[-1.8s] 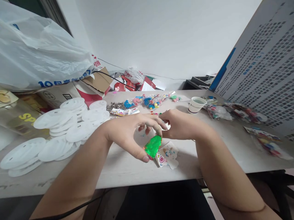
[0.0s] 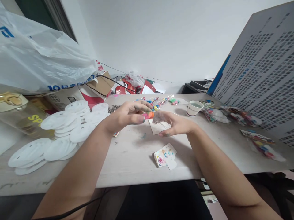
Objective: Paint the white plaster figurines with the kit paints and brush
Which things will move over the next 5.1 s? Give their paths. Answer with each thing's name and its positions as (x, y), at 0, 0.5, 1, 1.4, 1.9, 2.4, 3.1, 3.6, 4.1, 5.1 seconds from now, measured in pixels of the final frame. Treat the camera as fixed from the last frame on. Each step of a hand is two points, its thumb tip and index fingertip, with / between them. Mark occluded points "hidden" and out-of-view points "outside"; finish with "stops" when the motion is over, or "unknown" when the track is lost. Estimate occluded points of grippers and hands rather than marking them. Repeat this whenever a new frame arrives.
painted plaster figurine: (149, 116) (150, 108) (146, 105) (145, 104) (145, 106) (144, 105) (149, 108) (149, 108) (148, 111) (151, 112)
clear plastic bag: (159, 119) (158, 118) (157, 115) (156, 115) (156, 115) (157, 115) (155, 119) (155, 122) stops
left hand: (146, 121)/(153, 116) (147, 105)/(151, 114) (145, 101)/(148, 111) (144, 100)/(147, 111) (144, 98)/(143, 111) (144, 98)/(144, 111) (148, 101)/(151, 113) (147, 102)/(151, 113) (149, 103)/(153, 112) (153, 113)/(140, 122)
right hand: (159, 136)/(150, 118) (155, 130)/(151, 108) (155, 129)/(152, 106) (154, 129)/(151, 105) (154, 127)/(152, 105) (151, 128)/(155, 107) (148, 128)/(152, 109) (146, 124)/(153, 110) (153, 121)/(155, 110) (153, 116)/(155, 119)

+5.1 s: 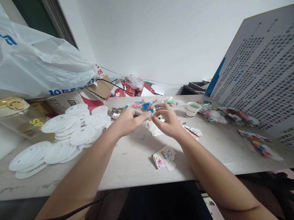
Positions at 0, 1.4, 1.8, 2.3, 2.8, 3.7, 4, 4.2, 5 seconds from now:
painted plaster figurine: (149, 114) (150, 131) (153, 134) stops
clear plastic bag: (152, 124) (149, 129) (147, 136) stops
red, pink and green paint pot strip: hidden hidden (154, 119) (154, 119) (154, 119) (154, 119) (154, 119) (155, 118) (151, 113)
left hand: (151, 115)/(138, 124) (132, 95)/(139, 104) (137, 98)/(148, 109) (147, 110)/(142, 118) (153, 115)/(150, 120) (139, 112)/(132, 119) (142, 118)/(140, 113) (147, 115)/(145, 113) (149, 112)/(148, 117)
right hand: (151, 118)/(154, 120) (146, 124)/(148, 128) (166, 104)/(167, 109) (191, 112)/(196, 118) (193, 135)/(202, 139) (165, 115)/(162, 112) (159, 120)/(160, 114) (159, 119)/(159, 114) (155, 114)/(160, 110)

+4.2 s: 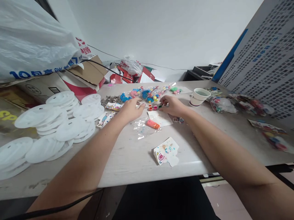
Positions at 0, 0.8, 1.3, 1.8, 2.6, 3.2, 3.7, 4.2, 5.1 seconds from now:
painted plaster figurine: (153, 125) (153, 125) (153, 125) (153, 125) (153, 125) (152, 131) (151, 136) (150, 136) (161, 155)
clear plastic bag: (146, 128) (146, 128) (146, 128) (146, 128) (146, 128) (142, 140) (145, 135) (147, 131) (158, 145)
red, pink and green paint pot strip: (155, 108) (151, 103) (153, 105) (152, 104) (149, 105) (113, 135) (127, 134) (142, 126) (158, 150)
left hand: (145, 105)/(144, 102) (148, 101)/(148, 107) (151, 106)/(147, 113) (150, 103)/(148, 112) (153, 103)/(149, 111) (116, 138)/(109, 143) (133, 132)/(130, 138) (144, 117)/(143, 128) (145, 130)/(143, 128)
right hand: (160, 109)/(160, 103) (156, 103)/(161, 98) (157, 103)/(159, 111) (157, 105)/(161, 114) (153, 104)/(156, 112) (134, 132)/(143, 128) (147, 126)/(153, 129) (147, 119)/(153, 125) (170, 130)/(174, 132)

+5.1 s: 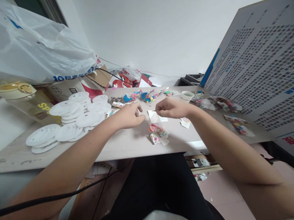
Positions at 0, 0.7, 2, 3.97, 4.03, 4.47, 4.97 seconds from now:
painted plaster figurine: (155, 130) (149, 133) (144, 126) stops
clear plastic bag: (153, 124) (148, 125) (145, 119) (143, 118) stops
red, pink and green paint pot strip: (153, 126) (148, 125) (147, 119) (144, 119) stops
small red paintbrush: hidden hidden (150, 109) (146, 122) stops
left hand: (144, 116)/(142, 116) (145, 116)/(139, 111) (142, 110)/(139, 115) (139, 110)/(136, 115) stops
right hand: (161, 115)/(163, 116) (159, 111)/(162, 114) (156, 109)/(160, 114) unknown

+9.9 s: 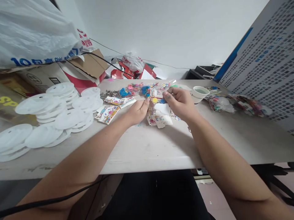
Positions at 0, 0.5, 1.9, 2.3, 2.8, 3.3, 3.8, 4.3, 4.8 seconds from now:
clear kit bag with figurine and paints: (159, 104) (158, 107) (159, 108) (159, 107) (162, 111) (166, 110) (178, 102) (174, 105) (173, 106)
printed kit header card: (151, 101) (150, 102) (149, 109) (150, 109) (152, 114) (152, 109) (147, 103) (155, 122) (158, 126)
left hand: (151, 97)/(150, 109) (152, 95)/(159, 99) (154, 96)/(162, 100) (153, 95)/(160, 99) (157, 102)/(163, 106) (152, 102)/(150, 113) (142, 96)/(142, 103) (152, 116)/(146, 111) (155, 120)/(151, 111)
right hand: (162, 92)/(165, 100) (158, 94)/(161, 102) (160, 93)/(165, 101) (158, 95)/(162, 103) (162, 98)/(166, 106) (166, 96)/(174, 104) (185, 89)/(187, 99) (177, 92)/(181, 102) (175, 94)/(180, 103)

